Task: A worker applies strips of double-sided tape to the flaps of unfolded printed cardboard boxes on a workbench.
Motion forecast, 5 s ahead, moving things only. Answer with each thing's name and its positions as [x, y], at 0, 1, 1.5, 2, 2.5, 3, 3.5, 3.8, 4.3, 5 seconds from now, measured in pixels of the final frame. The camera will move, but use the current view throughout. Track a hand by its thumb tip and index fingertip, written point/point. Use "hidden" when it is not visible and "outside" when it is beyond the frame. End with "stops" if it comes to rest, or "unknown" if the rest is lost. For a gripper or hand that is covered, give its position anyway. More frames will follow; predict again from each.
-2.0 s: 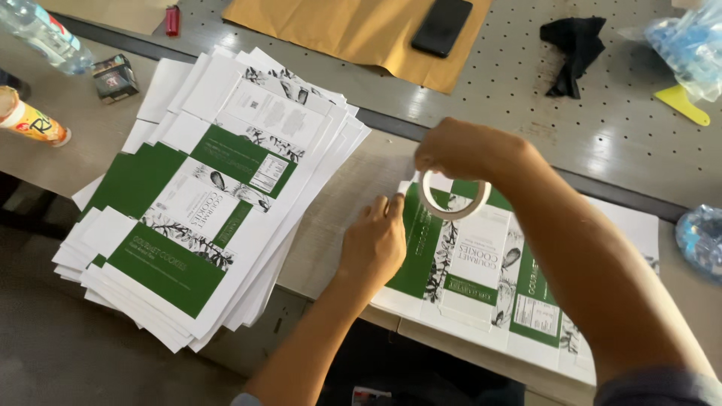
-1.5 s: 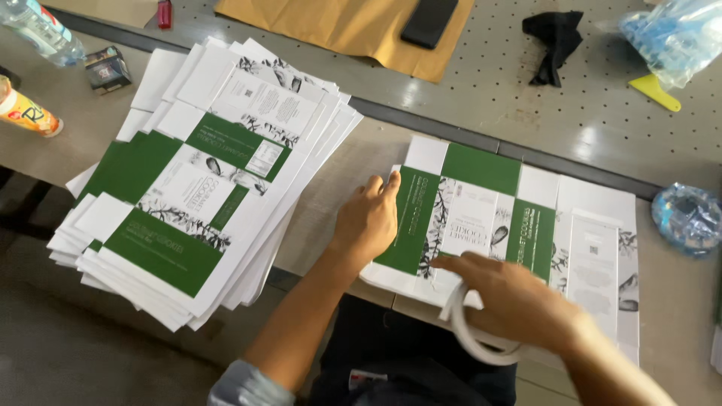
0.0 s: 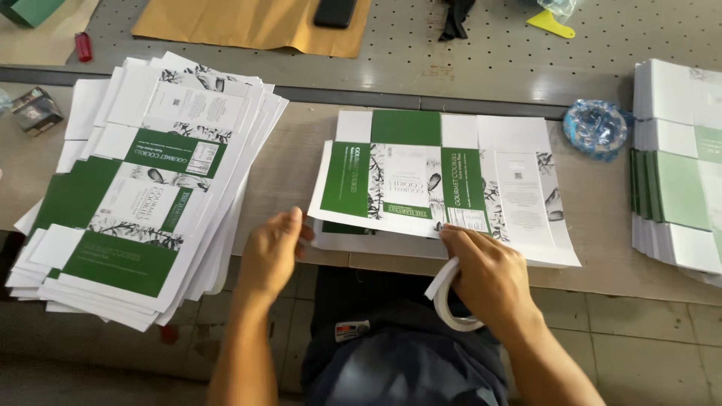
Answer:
roll of white double-sided tape: [463, 297] [444, 318] [439, 281] [426, 273] [428, 271] [457, 267] [466, 271] [465, 275] [473, 277] [577, 288]
flat green and white cookie box: [442, 186] [151, 186] [173, 191] stops
left hand: [296, 211]/[314, 233] [112, 285]/[66, 287] [198, 245]/[107, 241] [365, 229]/[374, 218] [377, 230]/[373, 218] [383, 232]/[376, 218] [381, 232]/[376, 216] [404, 234]/[413, 206] [421, 242]/[406, 202] [444, 233]/[431, 202]
right hand: [452, 252]/[442, 239] [464, 298]/[447, 282] [458, 262]/[446, 256] [416, 237]/[408, 238] [418, 236]/[408, 240] [436, 242]/[417, 242] [439, 247]/[422, 245] [441, 250]/[427, 245] [469, 246]/[460, 244] [573, 268]/[555, 257]

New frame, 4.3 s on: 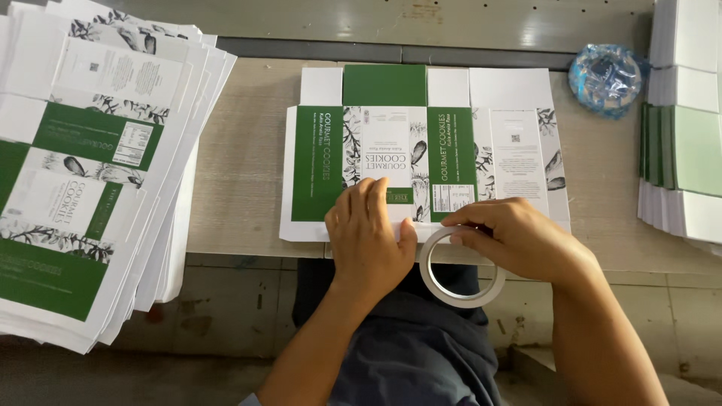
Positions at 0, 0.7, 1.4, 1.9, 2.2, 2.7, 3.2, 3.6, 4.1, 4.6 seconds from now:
roll of white double-sided tape: [463, 266] [578, 272] [565, 264] [601, 260] [605, 261] [605, 260] [614, 265] [640, 316] [567, 157] [547, 123]
left hand: [404, 226]/[384, 180] [429, 216]/[414, 180] [492, 214]/[493, 198] [506, 221]/[496, 196] [504, 221]/[498, 194] [491, 225]/[518, 183] [551, 220]/[558, 177] [557, 218]/[568, 178] [472, 98]/[484, 86] [477, 90]/[482, 86]
right hand: [458, 231]/[448, 228] [575, 250]/[553, 236] [544, 227]/[528, 223] [582, 228]/[553, 224] [584, 226]/[544, 226] [576, 227]/[543, 226] [608, 229]/[589, 227] [610, 271]/[588, 276] [562, 120]/[550, 124] [520, 98]/[510, 100]

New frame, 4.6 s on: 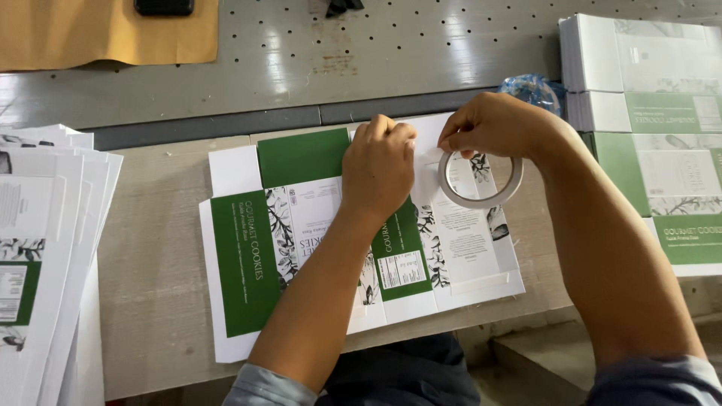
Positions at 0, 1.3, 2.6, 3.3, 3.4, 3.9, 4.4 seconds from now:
roll of white double-sided tape: [479, 171] [514, 164] [497, 286] [438, 275] [413, 288] [259, 303] [247, 302]
left hand: [404, 145]/[408, 141] [416, 154]/[409, 139] [455, 147]/[444, 106] [287, 310]/[281, 271] [231, 363]/[223, 334] [216, 383]/[211, 375] [215, 368]/[199, 361]
right hand: [448, 149]/[439, 149] [464, 151]/[480, 150] [485, 250]/[459, 231] [441, 253]/[427, 238] [401, 259]/[389, 247] [209, 305]/[231, 313] [192, 315]/[214, 315]

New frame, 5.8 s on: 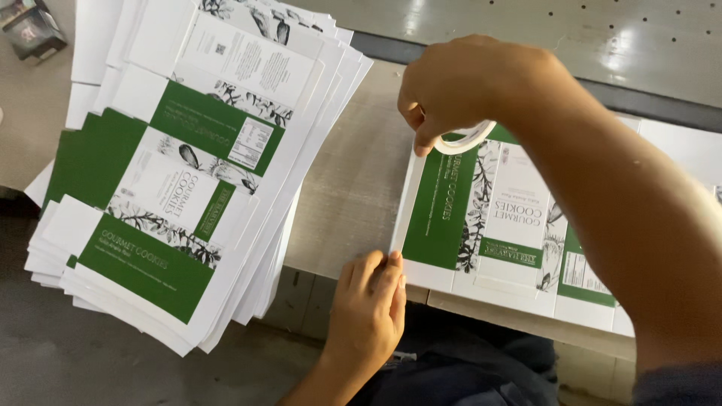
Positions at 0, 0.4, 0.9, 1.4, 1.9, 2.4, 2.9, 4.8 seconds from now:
roll of white double-sided tape: [460, 133] [458, 139] [456, 141] [466, 135] [526, 117] [524, 324] [519, 324] [552, 341]
flat green and white cookie box: [558, 220] [558, 220] [558, 220] [558, 220] [558, 220] [558, 220] [565, 224] [168, 179]
left hand: [397, 276]/[397, 255] [398, 275]/[399, 255] [399, 275]/[398, 255] [410, 186]/[411, 154] [408, 183]/[411, 155] [410, 186]/[414, 149] [387, 294]/[397, 257] [175, 314]/[112, 305]
right hand: [418, 153]/[437, 137] [415, 149]/[440, 132] [412, 153]/[435, 125] [424, 135]/[421, 111] [528, 81]/[500, 97] [502, 309]/[465, 255] [495, 305]/[468, 253] [569, 322]/[554, 303]

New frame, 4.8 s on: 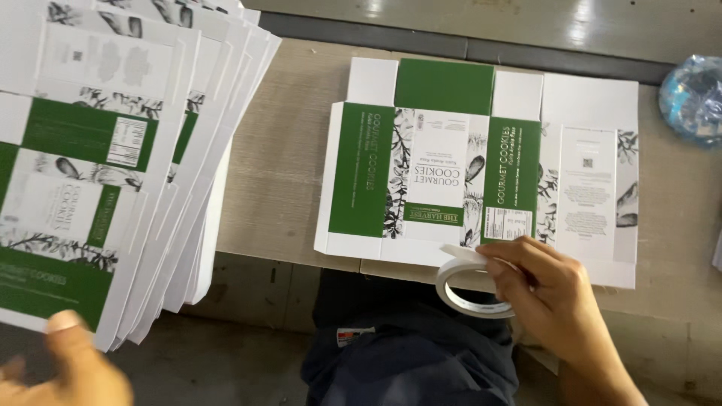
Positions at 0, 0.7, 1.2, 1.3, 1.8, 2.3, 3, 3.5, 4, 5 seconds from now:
roll of white double-sided tape: [478, 286] [458, 297] [460, 295] [460, 296] [505, 296] [502, 296] [597, 361] [631, 307] [627, 308] [676, 315]
left hand: [91, 305]/[16, 303] [395, 230]/[388, 211] [401, 229]/[390, 212] [403, 229]/[390, 212] [400, 231]/[390, 212] [448, 235]/[452, 208] [466, 243]/[454, 208] [562, 250]/[574, 238] [554, 249]/[571, 236] [568, 249]/[569, 237]
right hand: [491, 266]/[478, 250] [445, 248]/[435, 247] [448, 249]/[437, 248] [449, 250]/[437, 242] [488, 263]/[449, 251] [489, 269]/[458, 244] [584, 335]/[552, 308] [609, 267]/[593, 266] [597, 261]/[577, 261] [641, 280]/[591, 272]

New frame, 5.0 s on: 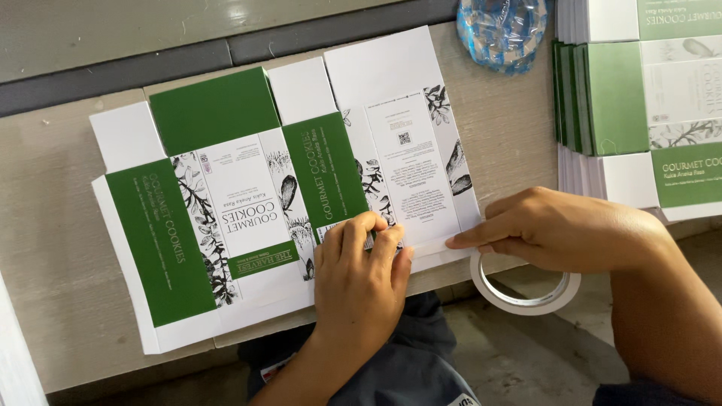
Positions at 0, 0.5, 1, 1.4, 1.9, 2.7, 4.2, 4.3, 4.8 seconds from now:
roll of white double-sided tape: [525, 271] [524, 272] [591, 351] [449, 147] [428, 112] [426, 114] [476, 96] [488, 95] [535, 169]
left hand: [403, 246]/[398, 235] [450, 242]/[451, 198] [462, 238]/[449, 202] [340, 103]/[346, 88] [333, 87]/[340, 81] [341, 86]/[342, 81] [406, 83]/[388, 18] [406, 80]/[390, 19] [413, 70]/[381, 19]
right hand: [489, 244]/[447, 248] [500, 242]/[485, 225] [535, 304]/[524, 304] [433, 117]/[423, 114] [386, 79]/[378, 81] [382, 81]/[380, 88] [428, 69]/[435, 61] [457, 58]/[448, 52] [508, 124]/[482, 114]

